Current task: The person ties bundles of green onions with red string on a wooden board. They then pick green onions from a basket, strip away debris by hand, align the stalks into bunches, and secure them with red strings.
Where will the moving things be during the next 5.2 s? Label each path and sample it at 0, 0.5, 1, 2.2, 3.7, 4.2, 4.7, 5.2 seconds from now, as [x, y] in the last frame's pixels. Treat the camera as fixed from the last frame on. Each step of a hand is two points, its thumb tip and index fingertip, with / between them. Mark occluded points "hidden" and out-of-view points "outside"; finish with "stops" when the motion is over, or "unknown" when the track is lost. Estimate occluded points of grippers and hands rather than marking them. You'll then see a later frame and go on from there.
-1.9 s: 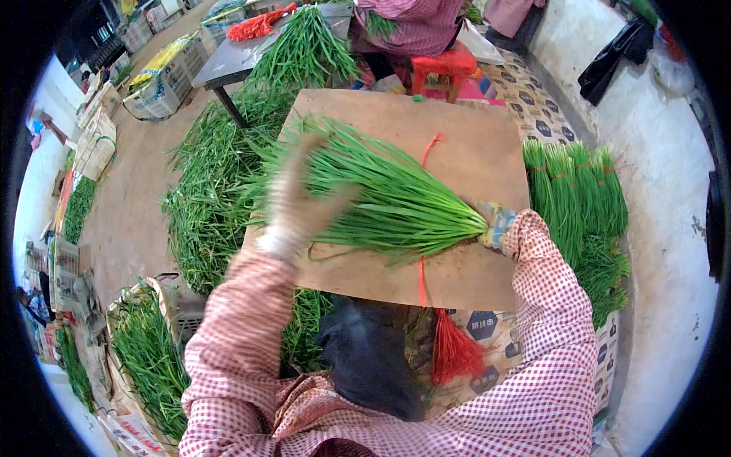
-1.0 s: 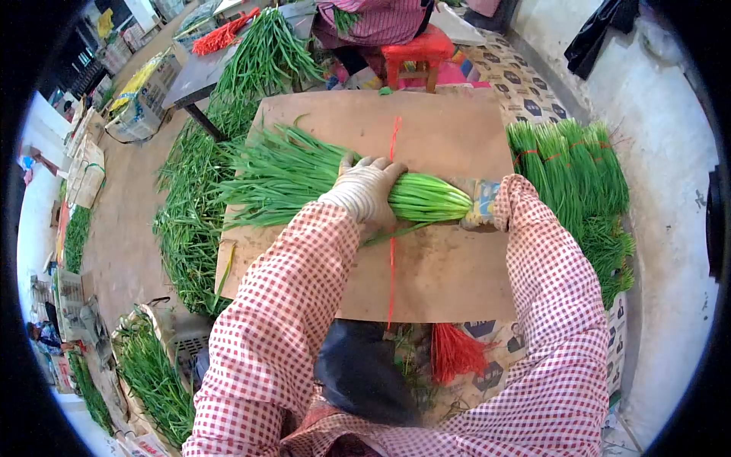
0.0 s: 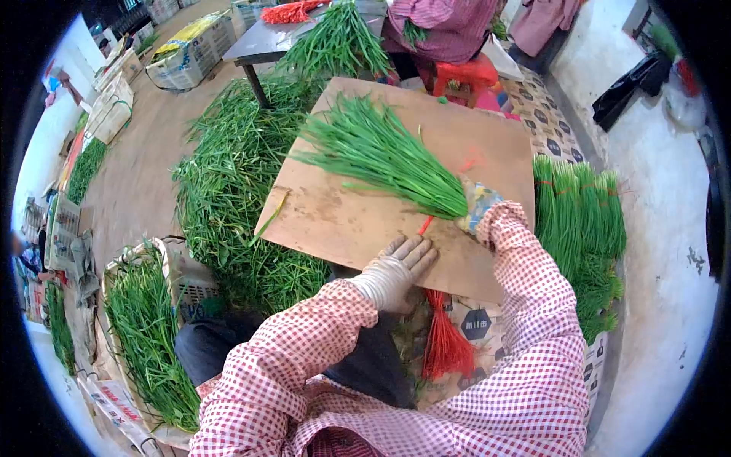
bunch of green onions: [388, 160] [381, 159] [304, 177] hidden hidden hidden hidden hidden
bunch of green onions: hidden hidden hidden [187, 418] [198, 407] [181, 374] [174, 407] [171, 420]
left hand: [407, 307]/[431, 247] [323, 226]/[319, 189] [436, 257]/[444, 232] [212, 446]/[200, 453] [211, 449]/outside [176, 427]/[181, 433] [188, 418]/[190, 415] [185, 448]/[174, 423]
right hand: [459, 226]/[460, 175] [456, 229]/[467, 175] [334, 224]/[321, 176] [183, 407]/[177, 403] [206, 396]/[191, 398] [192, 367]/[175, 365] [177, 396]/[154, 386] [169, 404]/[169, 397]

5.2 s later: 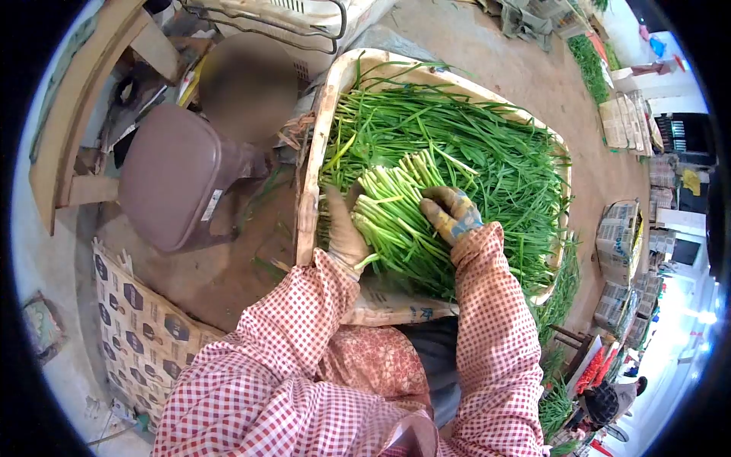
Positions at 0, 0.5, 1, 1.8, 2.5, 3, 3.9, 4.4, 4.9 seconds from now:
bunch of green onions: [411, 223] [408, 219] [440, 250] [489, 268] [516, 252] [526, 281] [528, 286] [631, 381] [557, 415]
left hand: [329, 184]/[380, 173] [352, 186]/[377, 185] [399, 201]/[411, 195] [470, 213]/[498, 219] [505, 298]/[496, 195] [511, 240]/[535, 256] [417, 265]/[451, 209] [415, 266]/[445, 205] outside/[491, 456]
right hand: [423, 206]/[425, 196] [373, 276]/[400, 193] [438, 278]/[475, 212] [484, 276]/[515, 246] [470, 313]/[561, 229] [494, 294]/[540, 243] [578, 274]/[593, 250] unknown

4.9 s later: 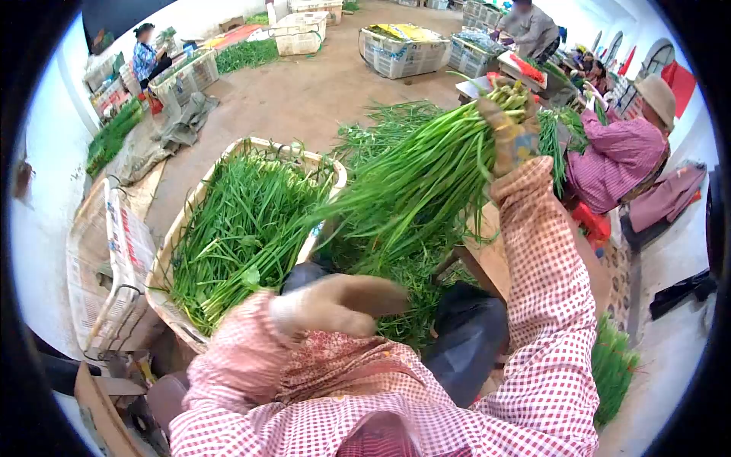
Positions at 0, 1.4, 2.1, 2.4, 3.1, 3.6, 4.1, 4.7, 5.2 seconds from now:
bunch of green onions: [423, 171] [475, 182] [525, 156] [467, 180] [351, 279] [370, 267] [358, 342] [350, 339] [355, 335]
left hand: [371, 331]/[401, 289] [485, 235]/[477, 189] [516, 181]/[527, 179] [464, 225]/[472, 211] [370, 250]/[382, 247] [355, 303]/[367, 287] [324, 397]/[347, 344] [341, 391]/[346, 353] [355, 391]/[338, 349]
right hand: [485, 100]/[497, 85] [468, 196]/[465, 170] [527, 195]/[524, 159] [486, 216]/[488, 185] [362, 262]/[338, 246] [368, 360]/[344, 359] [438, 286]/[407, 279] [491, 275]/[483, 271] [408, 331]/[418, 291]

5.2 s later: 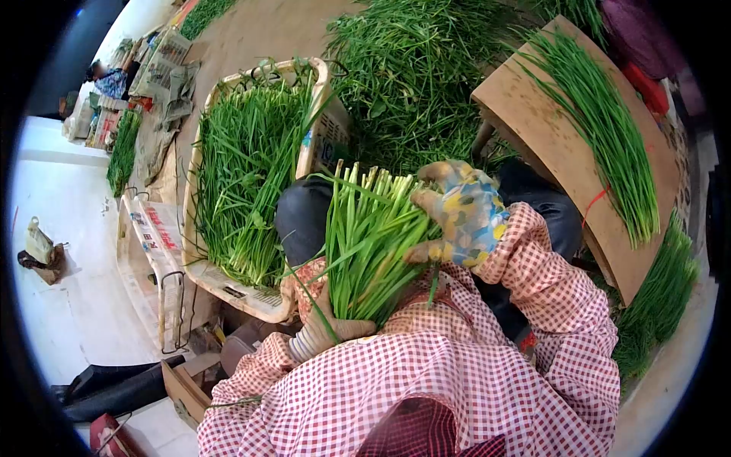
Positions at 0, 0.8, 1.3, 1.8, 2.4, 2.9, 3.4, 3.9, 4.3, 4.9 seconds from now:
bunch of green onions: [368, 257] [369, 263] [376, 266] [374, 260] [373, 262] [379, 265] [386, 262] [393, 260] [412, 269] [393, 267]
left hand: [372, 329]/[354, 276] [358, 324]/[348, 271] [372, 334]/[346, 274] [351, 304]/[361, 271] [360, 323]/[364, 277] [362, 320]/[365, 280] [357, 314]/[366, 278] [367, 305]/[380, 277] [381, 306]/[397, 285] [362, 307]/[375, 273]
right hand: [415, 254]/[423, 192] [423, 229]/[419, 220] [503, 110]/[495, 117] [400, 250]/[393, 199] [413, 272]/[395, 231] [422, 235]/[417, 220] [422, 158]/[427, 152] [436, 187]/[438, 184] [384, 211]/[382, 195] [413, 121]/[411, 129]

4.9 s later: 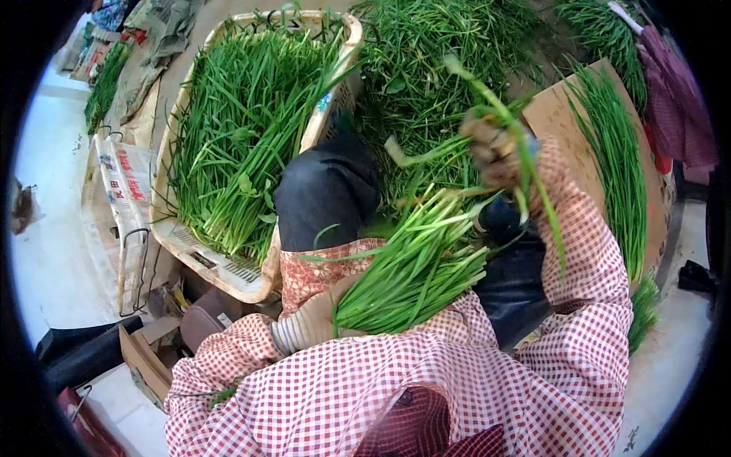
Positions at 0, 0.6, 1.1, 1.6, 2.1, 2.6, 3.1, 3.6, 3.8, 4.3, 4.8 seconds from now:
bunch of green onions: [409, 272] [410, 274] [394, 267] [396, 260] [396, 255] [346, 253] [336, 247] [350, 253] [352, 250] [353, 253] [359, 252]
left hand: [373, 313]/[384, 273] [377, 348]/[386, 292] [366, 327]/[372, 280] [364, 330]/[366, 276] [362, 316]/[370, 274] [334, 332]/[327, 283] [333, 333]/[326, 284] [339, 328]/[329, 281] [341, 325]/[332, 279] [337, 319]/[327, 275] [329, 309]/[320, 269]
right hand: [475, 125]/[468, 131] [441, 182]/[420, 179] [441, 241]/[433, 189] [462, 154]/[459, 166] [401, 188]/[399, 181] [477, 138]/[469, 148] [419, 228]/[401, 213] [463, 170]/[456, 166] [433, 202]/[430, 193] [463, 135]/[464, 139] [401, 142]/[388, 151]

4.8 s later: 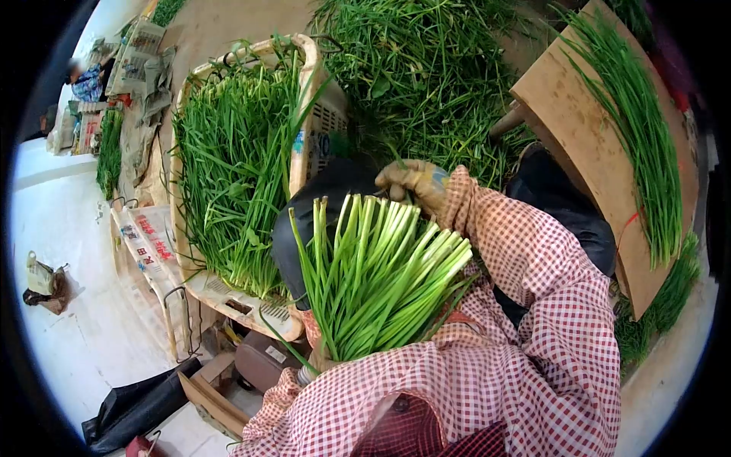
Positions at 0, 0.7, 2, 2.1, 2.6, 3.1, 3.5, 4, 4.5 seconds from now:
bunch of green onions: [371, 286] [335, 303] [414, 293] [414, 290] [406, 292] [417, 292] [409, 294] [410, 307] [414, 308]
left hand: [350, 349]/[338, 308] [331, 373]/[326, 325] [393, 346]/[371, 288] [397, 345]/[373, 288] [394, 331]/[374, 288] [379, 316]/[382, 289] [375, 303]/[385, 284] [382, 300]/[397, 291] [392, 307]/[402, 288]
right hand: [385, 169]/[376, 179] [454, 220]/[407, 225] [509, 259]/[490, 251] [469, 273]/[464, 247] [425, 280]/[431, 276] [517, 150]/[512, 165] [442, 283]/[432, 251] [434, 294]/[412, 275] [441, 313]/[430, 300]

